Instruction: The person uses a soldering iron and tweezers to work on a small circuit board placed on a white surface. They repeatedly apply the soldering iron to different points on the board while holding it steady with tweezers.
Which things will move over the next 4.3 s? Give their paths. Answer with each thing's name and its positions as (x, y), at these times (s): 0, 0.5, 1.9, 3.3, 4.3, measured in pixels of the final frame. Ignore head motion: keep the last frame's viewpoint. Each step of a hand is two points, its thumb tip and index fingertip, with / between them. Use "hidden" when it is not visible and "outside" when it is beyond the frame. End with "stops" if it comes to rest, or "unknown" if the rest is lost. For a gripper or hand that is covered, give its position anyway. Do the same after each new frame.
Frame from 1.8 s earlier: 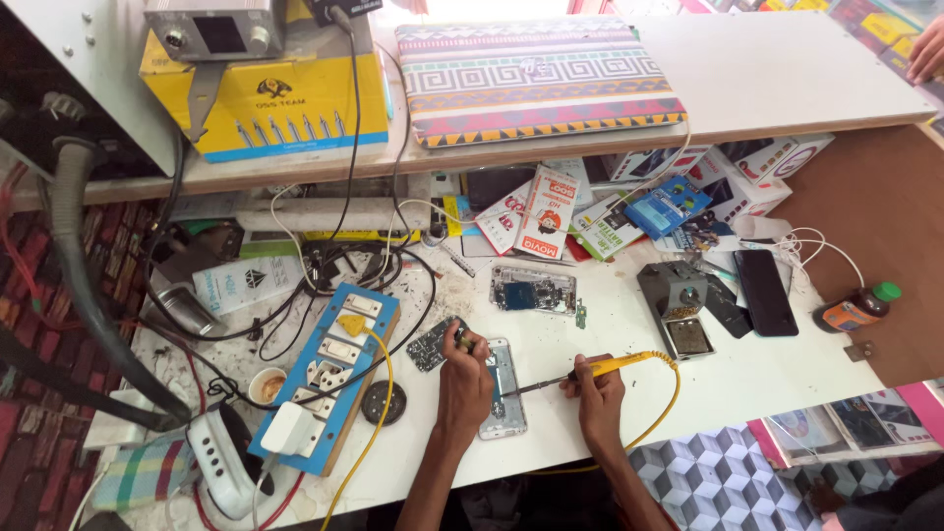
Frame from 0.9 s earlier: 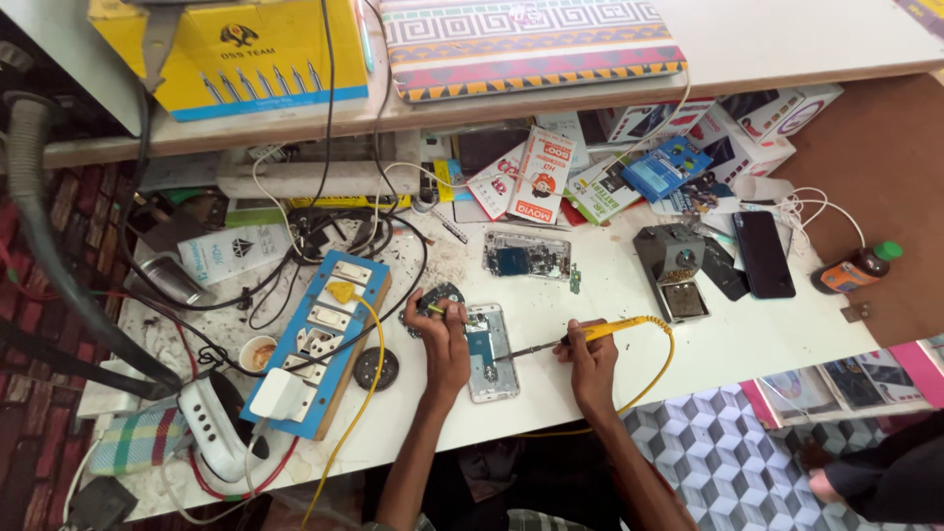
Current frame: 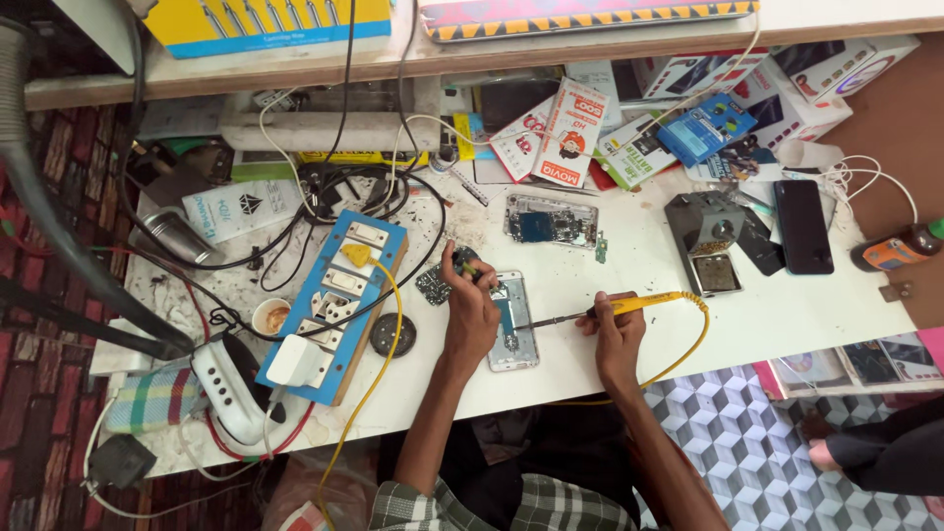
green and black tweezers: (472, 271) (470, 279) (459, 290) (476, 278) (477, 272)
left hand: (482, 281)/(452, 243) (483, 285)/(444, 250) (473, 281)/(434, 274) (491, 275)/(461, 252) (491, 277)/(463, 248)

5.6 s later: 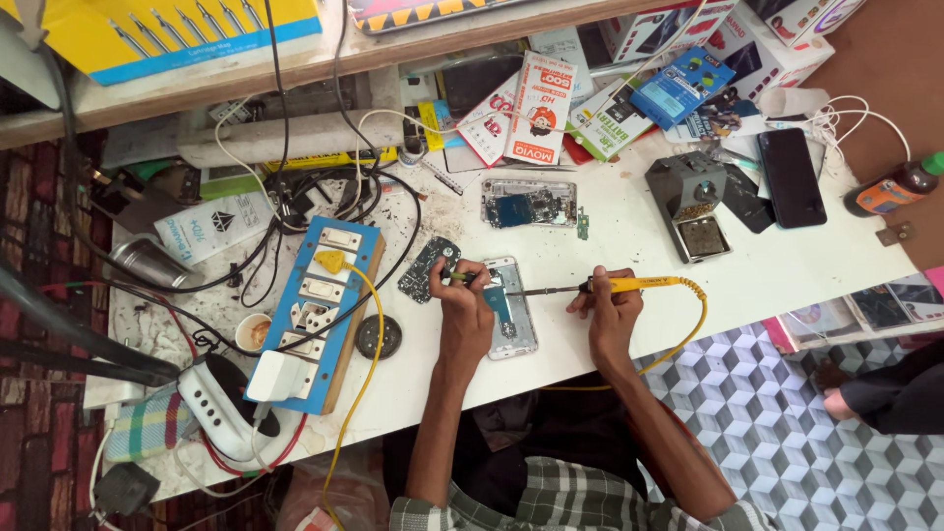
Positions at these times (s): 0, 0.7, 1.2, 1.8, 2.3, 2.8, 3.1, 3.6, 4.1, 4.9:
left hand: (474, 286)/(453, 261) (477, 289)/(460, 267) (478, 289)/(464, 280) (481, 286)/(467, 280) (476, 288)/(461, 275) (475, 290)/(464, 272) (473, 293)/(482, 286) (472, 291)/(473, 293) (471, 293)/(477, 287) (468, 287)/(468, 280)

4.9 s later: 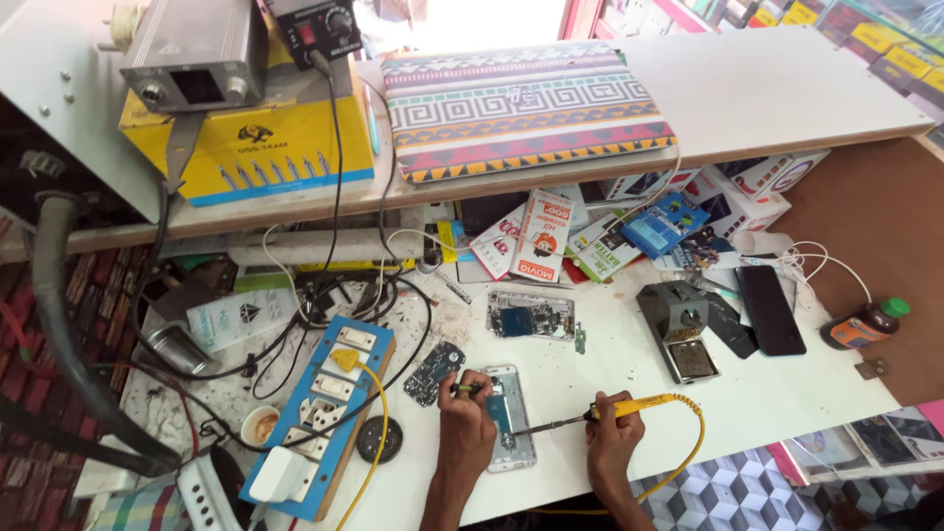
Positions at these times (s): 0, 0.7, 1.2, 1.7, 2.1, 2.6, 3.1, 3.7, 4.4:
yellow soldering iron: (612, 410) (611, 408) (622, 406) (629, 406) (638, 395) (659, 407) (631, 410) (609, 409) (612, 410)
left hand: (475, 402)/(476, 395) (477, 393)/(464, 368) (474, 398)/(459, 373) (474, 391)/(458, 369) (474, 394)/(458, 375) (471, 385)/(446, 370) (474, 393)/(456, 379) (469, 397)/(450, 377) (469, 396)/(449, 371)
right hand: (601, 393)/(602, 414) (603, 389)/(600, 411) (619, 390)/(611, 403) (628, 392)/(619, 398) (636, 392)/(626, 389) (654, 394)/(648, 388) (625, 398)/(617, 401) (602, 400)/(595, 400) (604, 400)/(599, 404)

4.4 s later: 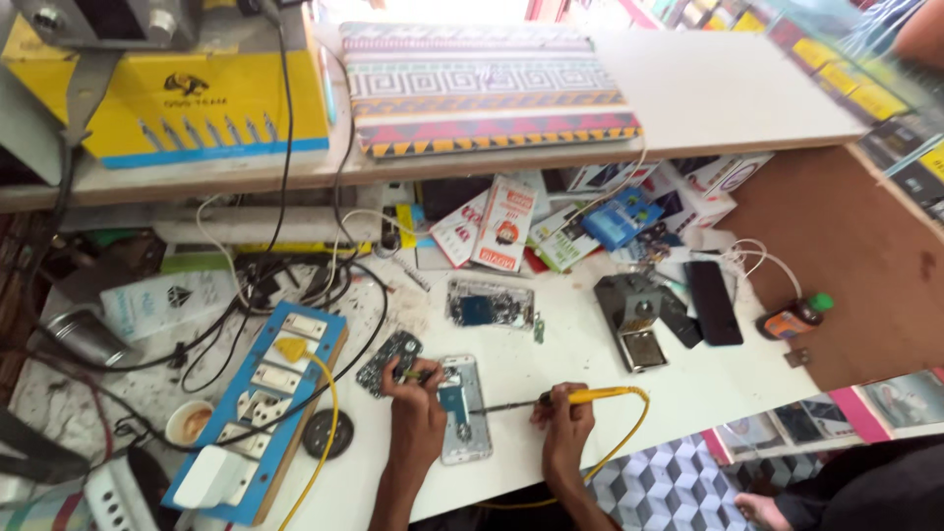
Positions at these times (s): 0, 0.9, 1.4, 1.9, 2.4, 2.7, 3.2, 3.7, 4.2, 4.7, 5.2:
green and black tweezers: (416, 375) (410, 380) (408, 378) (410, 383) (410, 380) (412, 377) (412, 373) (420, 386) (403, 393) (390, 380) (395, 376)
left hand: (426, 387)/(406, 362) (424, 385)/(402, 367) (421, 390)/(399, 364) (425, 385)/(400, 367) (431, 382)/(402, 367) (432, 379)/(402, 363) (435, 374)/(402, 357) (440, 387)/(416, 368) (415, 386)/(394, 370) (406, 374)/(379, 360) (412, 375)/(385, 356)

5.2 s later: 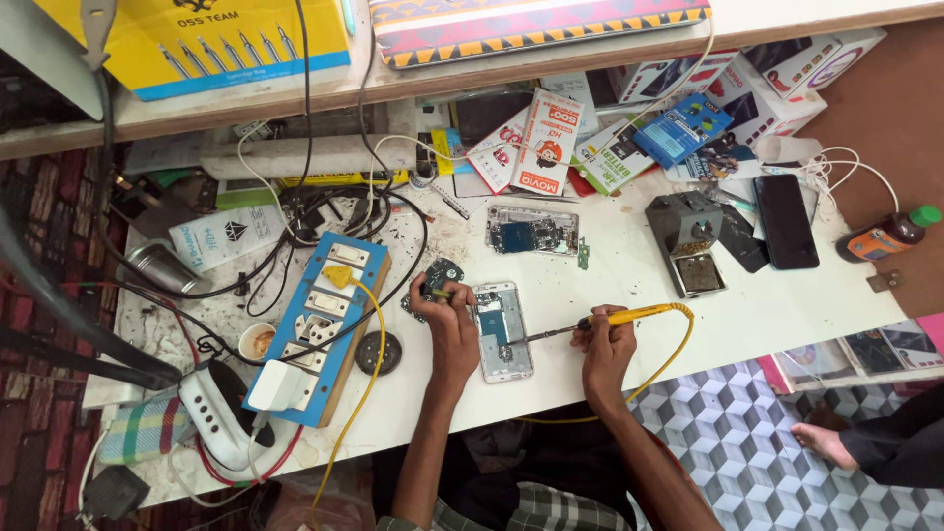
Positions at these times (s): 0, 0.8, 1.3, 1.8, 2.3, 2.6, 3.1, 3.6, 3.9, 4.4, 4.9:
yellow soldering iron: (608, 320) (610, 321) (624, 322) (627, 311) (620, 316) stops
green and black tweezers: (443, 294) (458, 301) (466, 302) (462, 295) (461, 298) (465, 299) (464, 300) (465, 303) (464, 305) (458, 305) (446, 302)
left hand: (459, 292)/(432, 273) (472, 296)/(451, 277) (480, 300)/(456, 279) (478, 296)/(450, 273) (478, 298)/(453, 276) (480, 303)/(455, 280) (479, 303)/(453, 279) (479, 306)/(451, 281) (482, 304)/(452, 285) (475, 302)/(451, 289) (461, 292)/(432, 281)
right hand: (602, 310)/(593, 312) (602, 310)/(595, 315) (620, 309)/(614, 310) (627, 300)/(618, 301) (619, 303)/(615, 305) (615, 305)/(612, 309) (617, 306)/(614, 308) (617, 305)/(615, 308) (611, 303)/(610, 309) stops

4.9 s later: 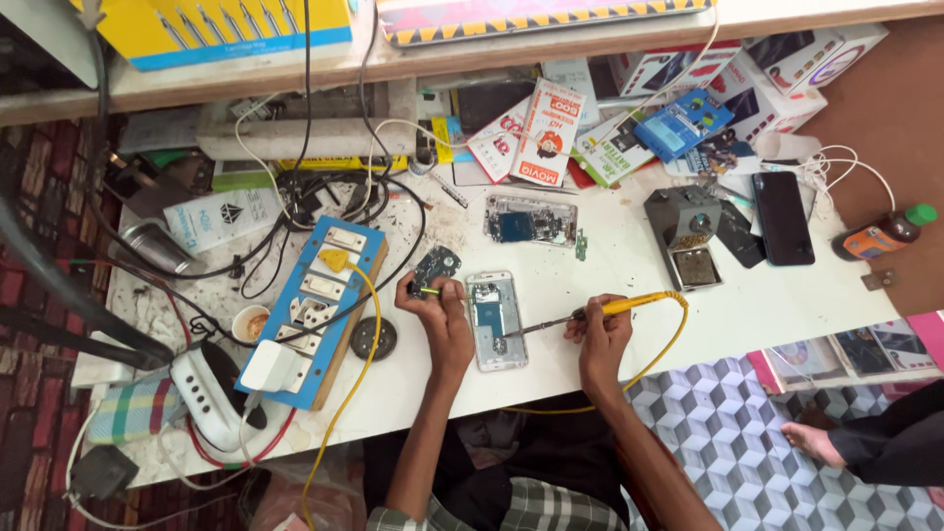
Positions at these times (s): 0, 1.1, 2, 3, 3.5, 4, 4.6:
green and black tweezers: (434, 291) (441, 294) (444, 282) (443, 280) (444, 279) (442, 281) (454, 277)
left hand: (449, 281)/(421, 269) (457, 282)/(432, 276) (454, 273)/(439, 262) (457, 276)/(436, 258) (457, 277)/(433, 260) (457, 276)/(430, 260) (467, 282)/(452, 261)
right hand: (595, 296)/(594, 300) (582, 299)/(585, 301) (578, 296)/(591, 288) (572, 296)/(586, 292) (573, 295)/(587, 291) (572, 295)/(586, 291) (585, 296)/(594, 296)

